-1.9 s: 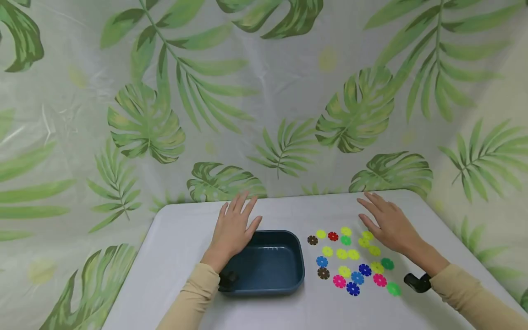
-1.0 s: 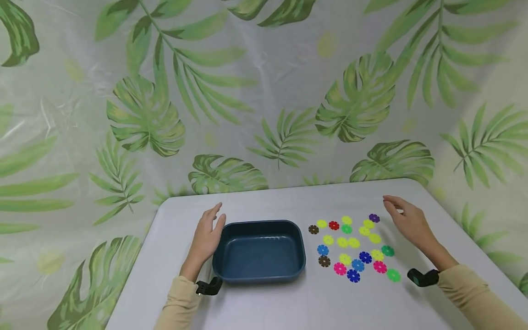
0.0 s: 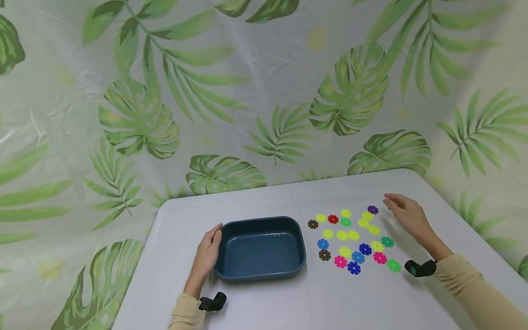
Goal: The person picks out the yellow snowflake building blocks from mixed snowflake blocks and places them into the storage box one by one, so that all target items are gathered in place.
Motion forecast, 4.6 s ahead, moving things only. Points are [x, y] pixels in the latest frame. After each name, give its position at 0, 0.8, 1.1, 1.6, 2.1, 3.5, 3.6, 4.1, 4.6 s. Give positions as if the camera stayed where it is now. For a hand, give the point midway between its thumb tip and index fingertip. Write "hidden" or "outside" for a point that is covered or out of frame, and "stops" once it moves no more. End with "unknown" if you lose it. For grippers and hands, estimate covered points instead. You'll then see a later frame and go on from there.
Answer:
yellow snowflake block: [374, 230] [374, 230] [374, 230] [372, 227] [373, 225] [376, 226] [376, 225] [371, 220] [364, 216]
right hand: [387, 197] [382, 215] [378, 222] [375, 226] [374, 226] [376, 228] [375, 227] [370, 222] [363, 217]

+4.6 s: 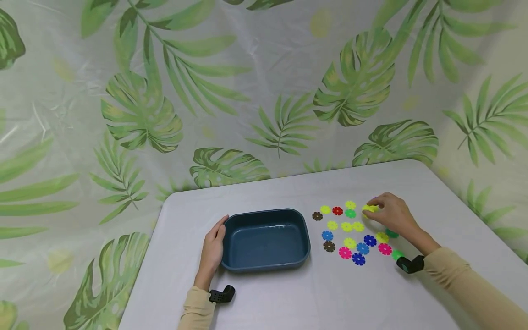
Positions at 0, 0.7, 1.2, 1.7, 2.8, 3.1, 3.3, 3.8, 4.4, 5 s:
yellow snowflake block: [369, 208] [356, 205] [351, 203] [348, 202] [341, 200] [339, 199] [338, 198] [332, 197] [324, 196] [312, 197]
right hand: [368, 209] [355, 206] [350, 204] [347, 203] [342, 202] [340, 201] [338, 200] [332, 198] [324, 197] [311, 199]

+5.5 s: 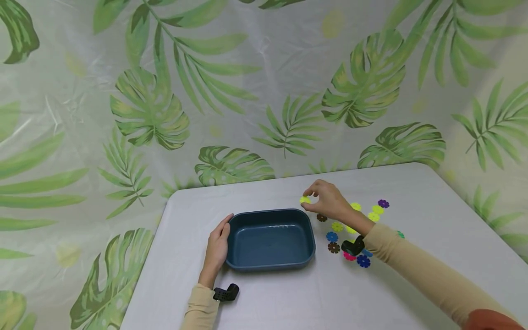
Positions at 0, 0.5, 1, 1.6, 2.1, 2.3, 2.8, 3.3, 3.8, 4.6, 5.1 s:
yellow snowflake block: [305, 200] [295, 201] [285, 203] [274, 206] [265, 208] [263, 210] [256, 216] [249, 221] [245, 224] [243, 227] [242, 230]
right hand: [305, 201] [295, 202] [286, 204] [274, 207] [266, 209] [263, 211] [256, 216] [250, 221] [246, 224] [244, 228] [243, 231]

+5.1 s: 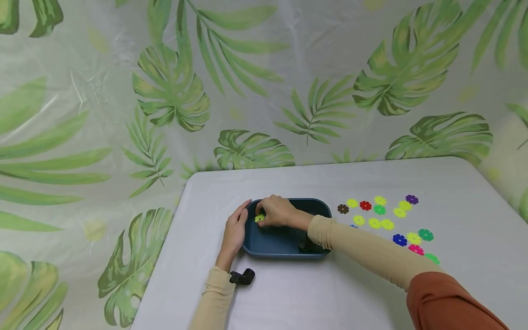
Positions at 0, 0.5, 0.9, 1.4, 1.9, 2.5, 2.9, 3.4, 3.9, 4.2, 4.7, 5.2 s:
right hand: [261, 219] [260, 219] [261, 219] [261, 219] [270, 206] [311, 187] [352, 187] [398, 199] [415, 205] [415, 207] [412, 208] [411, 208]

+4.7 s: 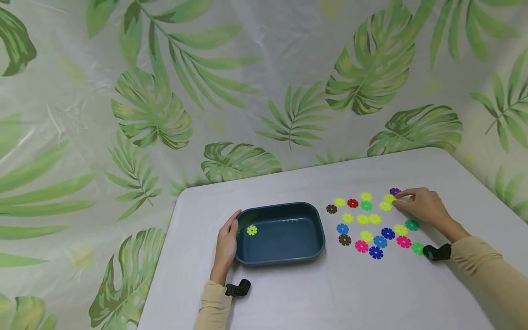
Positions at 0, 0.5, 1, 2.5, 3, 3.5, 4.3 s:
yellow snowflake block: [389, 198] [389, 198] [389, 198] [343, 207] stops
right hand: [395, 200] [395, 201] [395, 201] [366, 194] stops

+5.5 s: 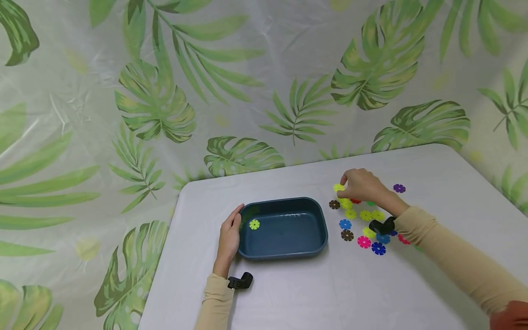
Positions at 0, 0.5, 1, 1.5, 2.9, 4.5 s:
yellow snowflake block: [339, 188] [318, 191] [297, 203] [282, 213] [263, 223] [265, 224]
right hand: [343, 190] [322, 193] [302, 204] [287, 214] [269, 224] [282, 197]

